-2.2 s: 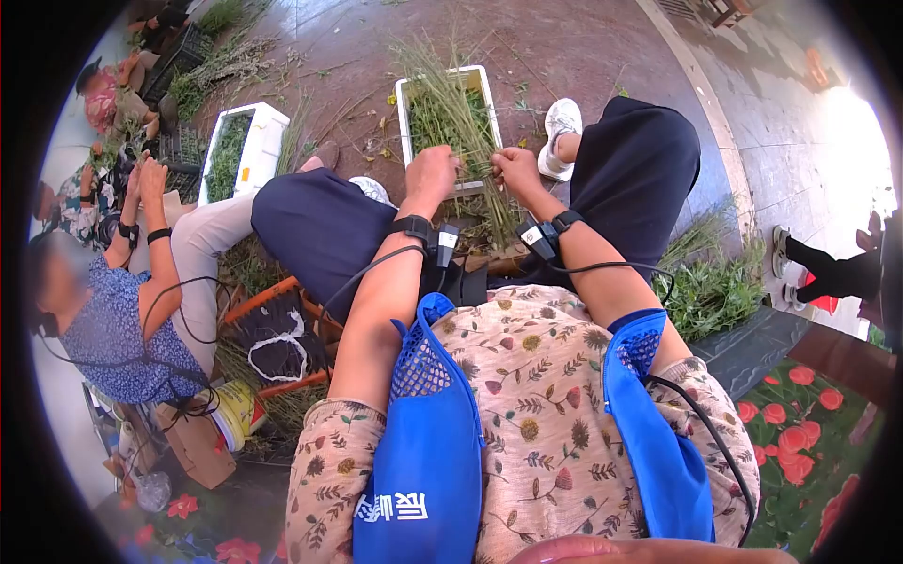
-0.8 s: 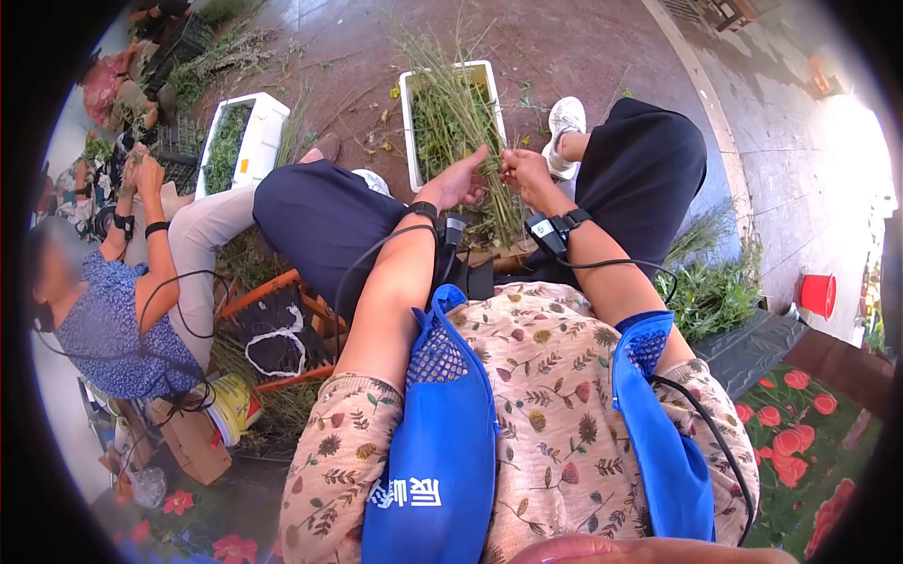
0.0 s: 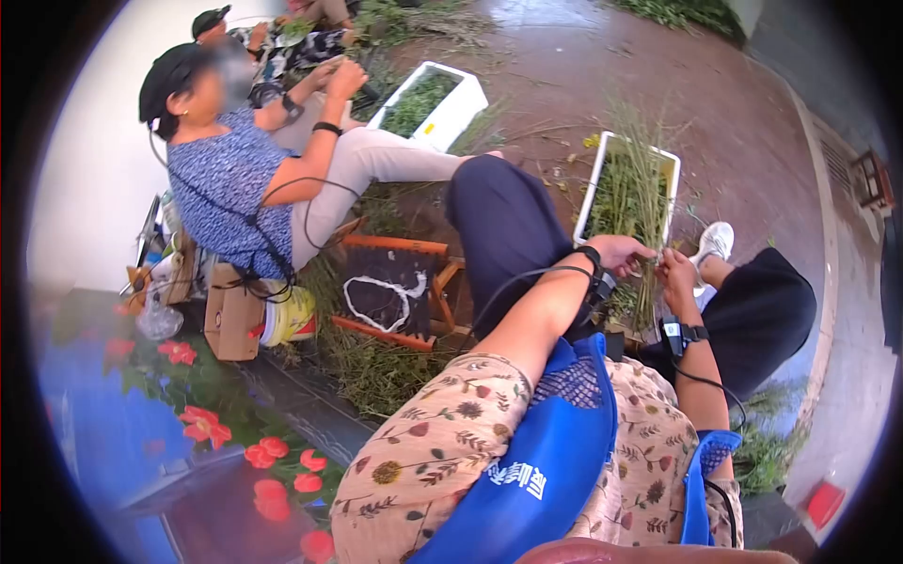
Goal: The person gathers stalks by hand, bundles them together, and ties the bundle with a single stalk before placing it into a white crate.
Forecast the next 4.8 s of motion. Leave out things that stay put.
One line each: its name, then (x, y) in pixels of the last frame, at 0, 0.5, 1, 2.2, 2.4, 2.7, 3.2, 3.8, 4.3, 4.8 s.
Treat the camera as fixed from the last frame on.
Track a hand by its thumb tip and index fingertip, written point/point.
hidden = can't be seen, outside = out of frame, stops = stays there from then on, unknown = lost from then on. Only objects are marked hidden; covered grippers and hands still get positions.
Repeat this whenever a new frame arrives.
left hand: (654, 255)/(643, 263) (657, 270)/(640, 270) (647, 252)/(640, 255) (646, 250)/(639, 244) (644, 246)/(637, 240) (638, 241)/(630, 241) (652, 249)/(644, 248) (635, 245)/(633, 246) (650, 240)/(651, 237) (647, 221)/(651, 228)

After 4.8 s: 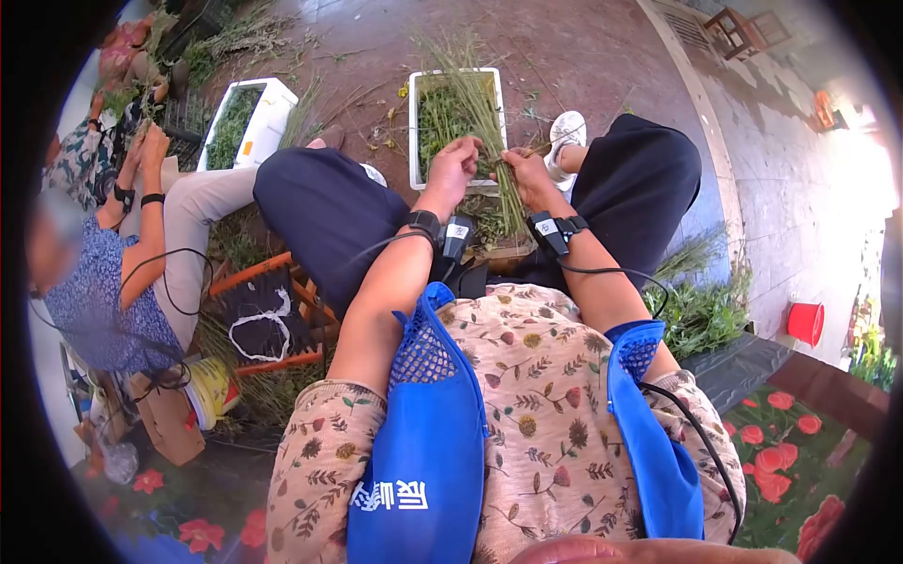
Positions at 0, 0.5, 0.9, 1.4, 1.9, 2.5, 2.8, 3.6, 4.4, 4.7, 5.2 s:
single thin tying stalk: (488, 154) (454, 152) (500, 155) (499, 158) (506, 167) (504, 164) (497, 152) (495, 146) (507, 134) (501, 142) (497, 145)
left hand: (470, 139)/(478, 145) (394, 128)/(394, 131) (486, 148)/(476, 145) (494, 152)/(499, 170) (508, 167)/(492, 182) (504, 167)/(484, 181) (499, 158)/(485, 177) (476, 157)/(471, 158) (523, 119)/(529, 116) (497, 143)/(502, 136) (493, 151)/(485, 153)
right hand: (502, 150)/(503, 154) (506, 151)/(507, 155) (502, 150)/(494, 154) (505, 152)/(501, 155) (511, 153)/(508, 159) (511, 157)/(521, 162) (502, 146)/(500, 146) (501, 145)/(499, 147) (493, 154)/(491, 166) (495, 148)/(492, 161) (498, 145)/(493, 148)

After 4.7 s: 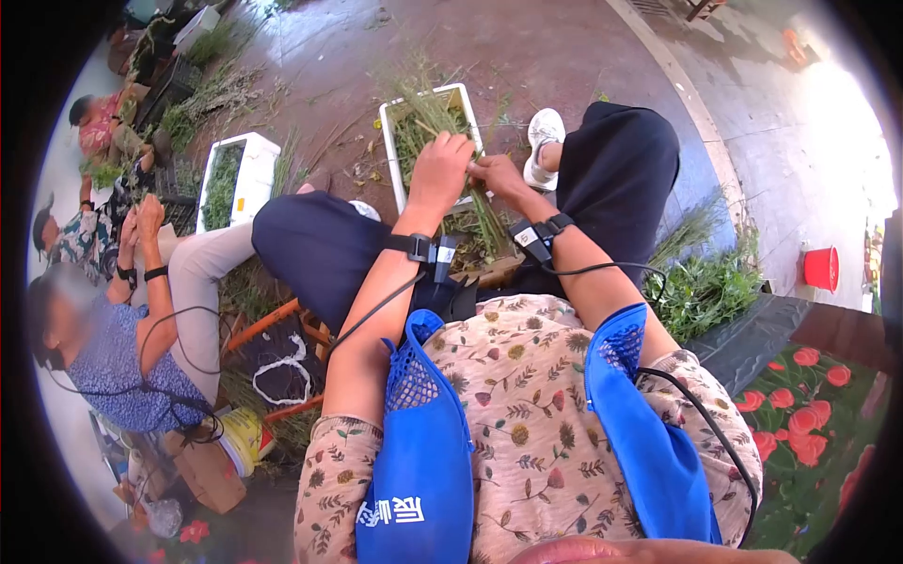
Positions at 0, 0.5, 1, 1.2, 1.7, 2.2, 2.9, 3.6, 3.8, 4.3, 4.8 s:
single thin tying stalk: (471, 159) (468, 163) (466, 174) (468, 173) (476, 164) (501, 153) (480, 163) (472, 159) (475, 161) (480, 163) (479, 171)
left hand: (465, 162)/(469, 155) (465, 170)/(458, 173) (461, 183)/(455, 176) (465, 185)/(465, 170) (466, 175)/(460, 177) (466, 168)/(452, 166) (467, 172)/(465, 167) (465, 165)/(466, 166) (468, 167)/(464, 162) (472, 169)/(472, 162) (461, 172)/(454, 170)
right hand: (468, 166)/(468, 179) (470, 163)/(465, 167) (471, 171)/(465, 166) (469, 176)/(469, 173) (471, 167)/(470, 151) (473, 161)/(469, 152) (477, 165)/(481, 159) (476, 164)/(479, 161) (481, 171)/(482, 170) (489, 170)/(487, 167) (500, 173)/(492, 171)

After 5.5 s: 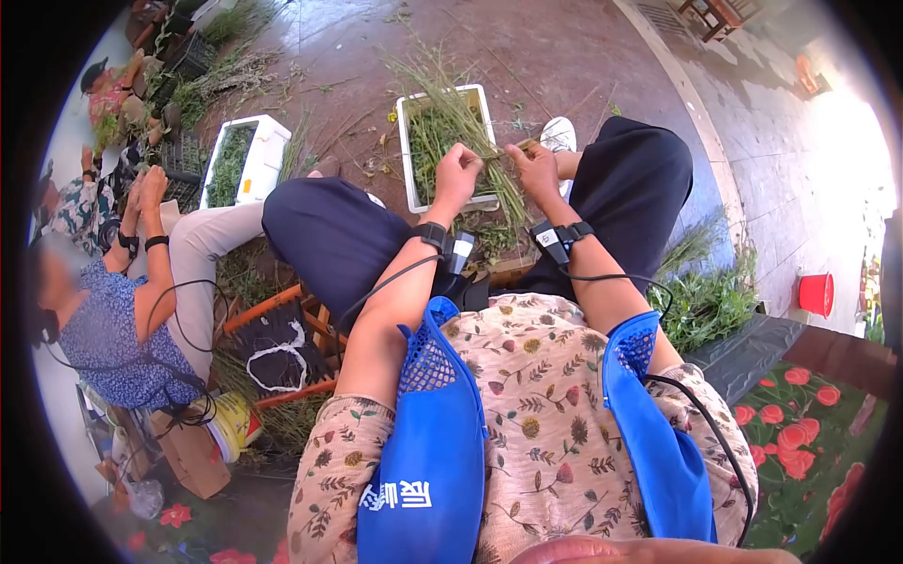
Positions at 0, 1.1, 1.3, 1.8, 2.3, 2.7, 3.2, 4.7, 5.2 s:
left hand: (481, 161)/(474, 158) (491, 172)/(487, 169) (494, 171)/(491, 158) (493, 162)/(485, 152) (489, 179)/(498, 163) (498, 173)/(492, 154) (477, 178)/(475, 174) (486, 157)/(487, 150) (483, 173)/(480, 176)
right hand: (511, 145)/(511, 152) (503, 163)/(495, 167) (512, 154)/(504, 159) (508, 156)/(500, 160) (499, 165)/(496, 170) (503, 158)/(497, 160) (498, 159)/(491, 160) (491, 169)/(488, 180) (498, 162)/(489, 164)

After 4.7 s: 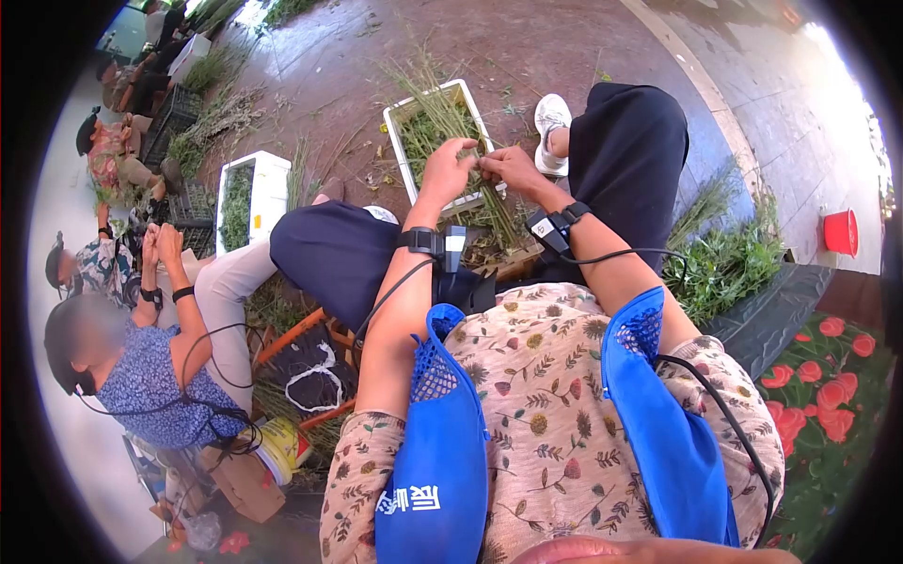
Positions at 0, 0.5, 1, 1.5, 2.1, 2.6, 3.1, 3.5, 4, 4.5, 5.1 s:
left hand: (473, 153)/(473, 146) (474, 170)/(472, 173) (472, 177)/(470, 177) (461, 156)/(458, 140) (472, 162)/(480, 157) (469, 167)/(473, 166) (474, 175)/(478, 167) (462, 161)/(467, 170) (475, 165)/(481, 166) (476, 156)/(480, 160) (481, 150)/(484, 148)
right hand: (482, 163)/(482, 174) (488, 155)/(479, 159) (484, 162)/(477, 163) (482, 174)/(481, 167) (490, 164)/(481, 156) (474, 182)/(466, 170) (479, 177)/(475, 164) (483, 167)/(473, 156) (488, 174)/(477, 165) (490, 172)/(491, 155) (496, 151)/(501, 145)

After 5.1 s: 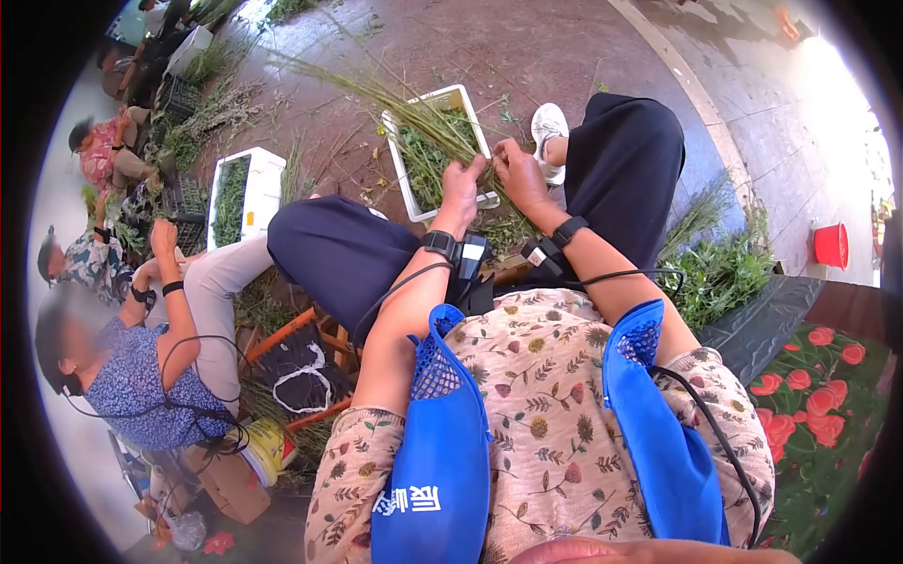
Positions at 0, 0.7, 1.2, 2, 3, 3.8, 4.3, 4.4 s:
bundle of long green stalks: (444, 137) (418, 145) (428, 147) (423, 146) (374, 68) (383, 76) (447, 113) (439, 116)
single thin tying stalk: (488, 165) (481, 160) (486, 166) (449, 164) (445, 115) (446, 122) (378, 187) (381, 194)
left hand: (481, 156)/(484, 154) (474, 168)/(482, 163) (481, 170)/(475, 168) (438, 166)/(438, 167) (452, 119)/(444, 116) (445, 135)/(440, 139) (458, 154)/(458, 153) (458, 160)/(460, 159)
right hand: (497, 157)/(502, 152) (492, 170)/(494, 164) (499, 170)/(498, 162) (456, 168)/(461, 181) (460, 155)/(462, 114) (471, 154)/(475, 99) (466, 159)/(479, 115) (475, 160)/(489, 118)

